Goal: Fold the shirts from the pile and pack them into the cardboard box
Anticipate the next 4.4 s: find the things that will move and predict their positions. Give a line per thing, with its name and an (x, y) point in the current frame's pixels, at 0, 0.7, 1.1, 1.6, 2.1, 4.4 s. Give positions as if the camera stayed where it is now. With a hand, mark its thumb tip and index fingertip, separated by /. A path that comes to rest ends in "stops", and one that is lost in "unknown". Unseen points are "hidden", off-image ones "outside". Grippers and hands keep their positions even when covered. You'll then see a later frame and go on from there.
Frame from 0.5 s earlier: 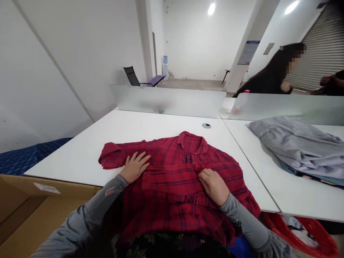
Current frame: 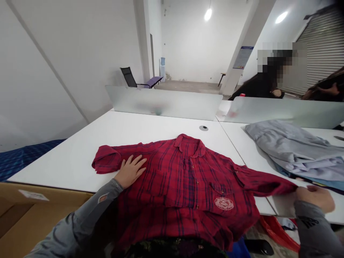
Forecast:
red plaid shirt: (177, 189) (177, 185) (172, 167) (173, 158) (173, 159) (171, 156)
left hand: (143, 168)/(146, 160) (146, 143)/(146, 143) (145, 126)/(145, 127) (149, 124)/(149, 124) (167, 138)/(166, 131) (144, 188)/(151, 185)

